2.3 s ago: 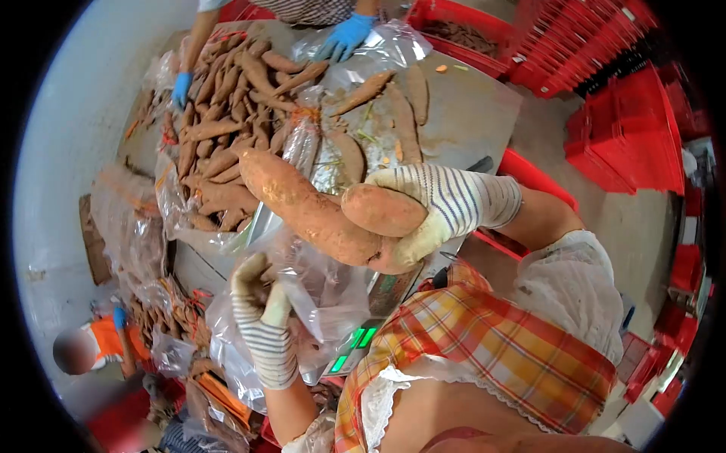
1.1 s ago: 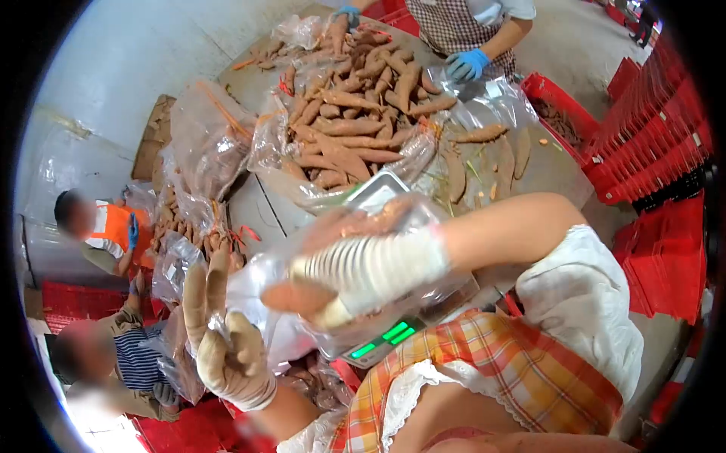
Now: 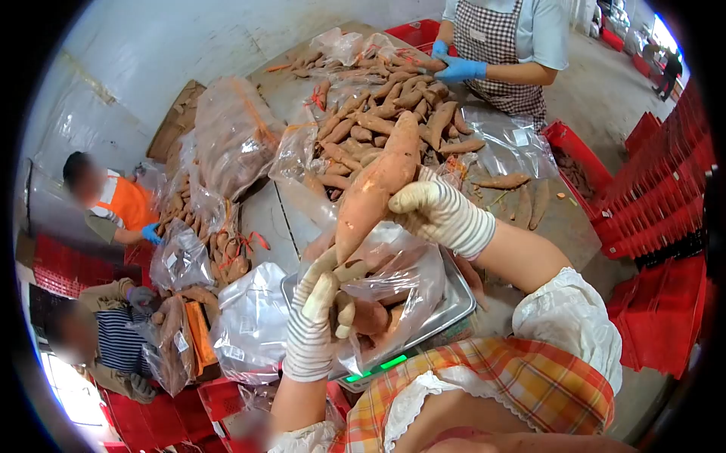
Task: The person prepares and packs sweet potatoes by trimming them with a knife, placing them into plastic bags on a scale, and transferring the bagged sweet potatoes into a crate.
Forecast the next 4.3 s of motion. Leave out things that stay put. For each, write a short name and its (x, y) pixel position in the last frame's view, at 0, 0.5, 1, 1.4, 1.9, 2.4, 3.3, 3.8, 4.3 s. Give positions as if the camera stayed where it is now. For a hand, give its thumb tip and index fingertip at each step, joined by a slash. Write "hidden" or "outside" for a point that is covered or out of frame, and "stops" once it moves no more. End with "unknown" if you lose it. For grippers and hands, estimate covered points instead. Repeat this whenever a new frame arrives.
clear plastic bag of sweet potatoes: (380, 294) (379, 297) (387, 266) (385, 256) (380, 249) (394, 262) (430, 291) (398, 260) (386, 242)
large thick sweet potato: (378, 183) (390, 221) (573, 242) hidden hidden hidden hidden hidden hidden
long tapered sweet potato: hidden hidden hidden hidden hidden (472, 176) (571, 319) hidden hidden
left hand: (326, 273)/(339, 253) (340, 291)/(366, 296) (388, 299)/(397, 283) (383, 299)/(395, 283) (372, 300)/(389, 285) (389, 282)/(404, 267) (388, 288)/(404, 273) (388, 290)/(406, 276) (377, 290)/(404, 282)
right hand: (397, 202)/(369, 176) (395, 258)/(378, 193) (580, 247)/(572, 228) (575, 237)/(580, 232) (436, 140)/(447, 122) (527, 218)/(508, 187) (589, 329)/(587, 320) (522, 190)/(517, 182) (404, 133)/(400, 125)

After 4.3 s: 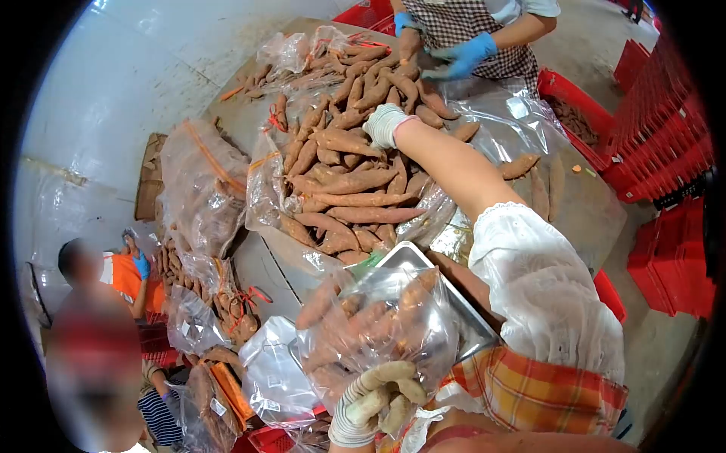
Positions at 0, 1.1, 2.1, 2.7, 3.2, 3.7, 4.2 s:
clear plastic bag of sweet potatoes: (377, 328) (373, 329) (412, 381) (406, 396) (338, 423) (357, 384) (370, 384)
sweet potato with scraped skin: hidden hidden (455, 304) (456, 339) (348, 424) (333, 368) (333, 368)
long smooth sweet potato: hidden hidden (356, 185) (356, 185) (356, 185) (356, 185) (367, 213)
left hand: (375, 395)/(408, 367) (371, 393)/(413, 360) (386, 368)/(382, 328) (407, 406)/(386, 366) outside outside/(194, 420) (272, 403)/(272, 355)
right hand: (378, 142)/(371, 132) (365, 120)/(349, 108) (513, 323)/(498, 253) (517, 346)/(486, 278) (387, 430)/(364, 406) (379, 241)/(374, 222) (418, 189)/(405, 205)

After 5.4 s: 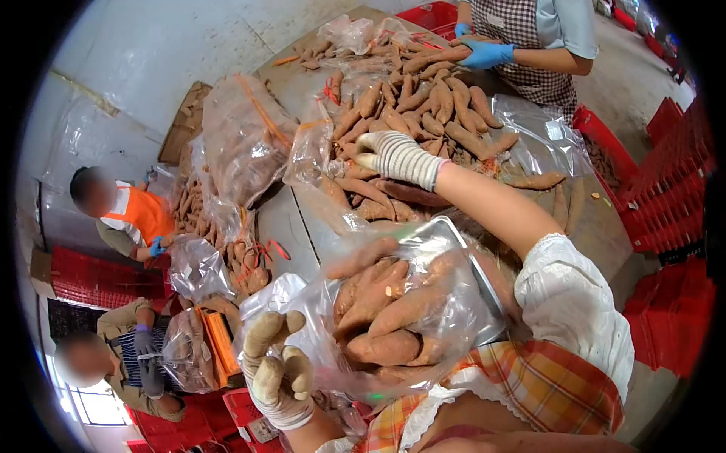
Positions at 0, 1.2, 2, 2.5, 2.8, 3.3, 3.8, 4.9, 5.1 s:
clear plastic bag of sweet potatoes: (386, 311) (407, 316) (446, 332) (444, 325) (444, 325) (420, 392) outside outside outside
pointed reddish sweet potato: hidden (382, 145) (443, 233) (438, 222) (430, 226) (365, 302) (365, 302) (365, 302) hidden
stout brown sweet potato: hidden hidden hidden hidden hidden hidden (404, 336) (465, 430) (349, 387)
left hand: (266, 362)/(268, 313) (342, 282)/(347, 252) (440, 278)/(425, 249) (423, 237)/(426, 225) (382, 219)/(381, 208) (185, 360)/(262, 285) (181, 446)/(226, 385) (188, 432)/(229, 386) (189, 428)/(235, 380)
right hand: (360, 162)/(362, 153) (397, 144)/(384, 132) (500, 183)/(466, 189) (494, 187)/(467, 202) (502, 232)/(485, 215) (471, 378)/(461, 338) (412, 374)/(415, 356) (449, 439)/(418, 405) (386, 399)/(372, 369)

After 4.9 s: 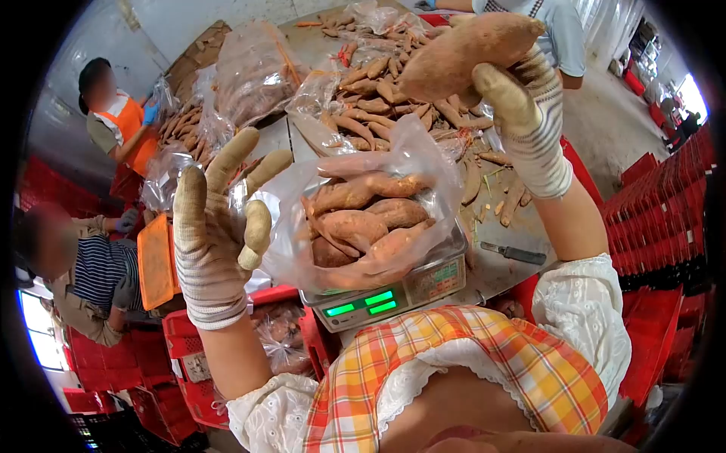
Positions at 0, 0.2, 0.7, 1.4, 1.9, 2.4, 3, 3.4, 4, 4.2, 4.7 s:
clear plastic bag of sweet potatoes: (363, 217) (351, 236) (342, 285) (347, 283) (399, 249) (431, 227) (387, 217) (397, 215) (412, 209) (409, 215) (400, 223)
stout brown sweet potato: (467, 57) (345, 192) (385, 197) hidden hidden hidden hidden hidden hidden hidden hidden
left hand: (178, 166)/(251, 139) (186, 156)/(260, 134) (222, 192)/(268, 165) (291, 235)/(254, 187) (233, 152)/(209, 85) (303, 123)/(290, 78) (281, 158)/(258, 94) (281, 158)/(242, 98) (346, 114)/(332, 77) (332, 143)/(310, 98) (276, 115)/(290, 94)
right hand: (461, 85)/(445, 47) (377, 206)/(370, 175) (398, 213)/(369, 189) (446, 259)/(407, 208) (446, 63)/(444, 48) (356, 138)/(321, 94) (393, 180)/(384, 170) (375, 166)/(372, 155) (349, 135)/(334, 115) (371, 146)/(361, 145) (414, 198)/(404, 196)

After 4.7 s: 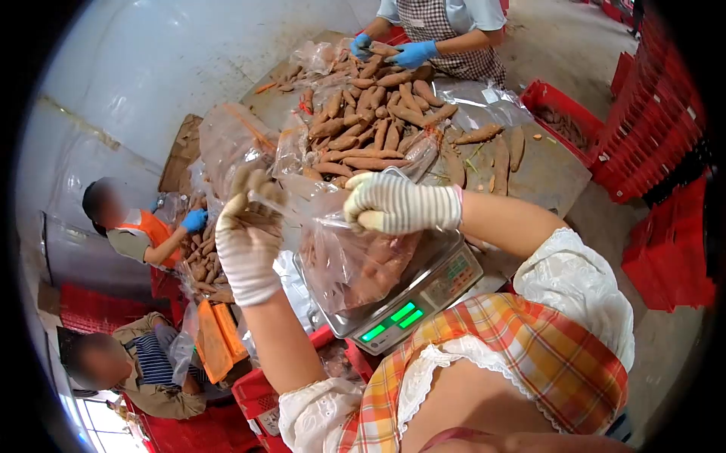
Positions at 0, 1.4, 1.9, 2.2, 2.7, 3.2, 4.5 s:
clear plastic bag of sweet potatoes: (357, 249) (342, 237) (377, 224) (367, 250) (347, 261) (341, 282) (338, 422)
left hand: (237, 204)/(243, 183) (268, 229)/(268, 215) (334, 238)/(313, 200) (305, 242)/(304, 223) (263, 330)/(256, 318) (311, 442)/(307, 438) (340, 423)/(332, 434)
right hand: (367, 223)/(361, 224) (406, 242)/(400, 241) (352, 242)/(324, 214) (373, 242)/(364, 242) (403, 186)/(384, 162) (337, 267)/(333, 244) (352, 430)/(347, 423)

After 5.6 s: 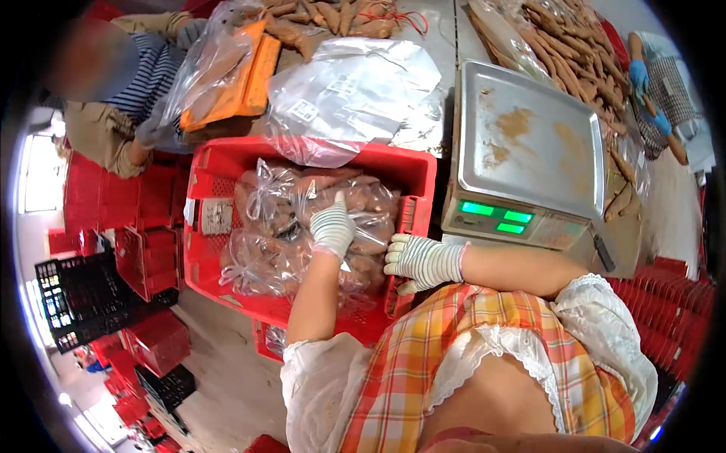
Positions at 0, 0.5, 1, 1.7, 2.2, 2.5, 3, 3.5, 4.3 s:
knotted clear bag of sweet potatoes: (349, 210) (348, 207) (342, 208) (344, 204) (327, 205) (322, 204) (324, 208) (334, 211) (263, 212)
left hand: (344, 219)/(334, 194) (334, 230)/(327, 211) (359, 215)/(352, 197) (305, 222)/(303, 201) (285, 229)/(280, 215) (283, 234)/(278, 226) (274, 236)/(274, 229) (319, 238)/(323, 239) (231, 225)/(223, 205)
right hand: (402, 292)/(396, 270) (406, 290)/(401, 271) (402, 288)/(387, 269) (378, 217)/(387, 204) (372, 191)/(366, 183) (345, 185)/(343, 177) (358, 172)/(349, 173) (353, 197)/(364, 201) (342, 165)/(336, 166)

